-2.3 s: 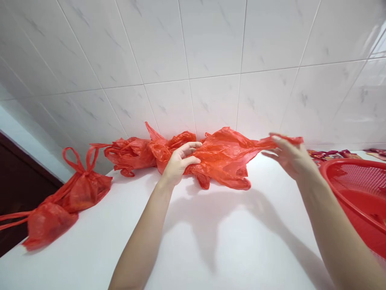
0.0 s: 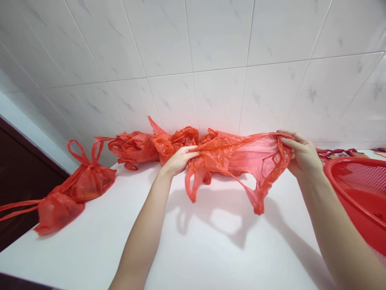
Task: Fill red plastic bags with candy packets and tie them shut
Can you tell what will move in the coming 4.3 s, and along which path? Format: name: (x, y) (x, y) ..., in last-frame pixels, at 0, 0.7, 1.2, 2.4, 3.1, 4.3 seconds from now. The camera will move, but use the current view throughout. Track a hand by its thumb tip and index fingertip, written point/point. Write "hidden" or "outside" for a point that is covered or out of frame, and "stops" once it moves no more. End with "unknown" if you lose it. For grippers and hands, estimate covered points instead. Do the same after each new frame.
empty red plastic bag: (238, 157) hidden hidden (132, 124) stops
crumpled red plastic bag: hidden (202, 152) (202, 152) (202, 151) (245, 150) (237, 168)
small twisted red plastic bag: hidden (192, 179) (192, 179) (192, 179) (190, 203) hidden
right hand: (277, 137)/(278, 133) (267, 139)/(265, 137) (249, 150)/(246, 150) (231, 205)/(225, 182) (255, 149)/(257, 150) (248, 163)/(246, 166)

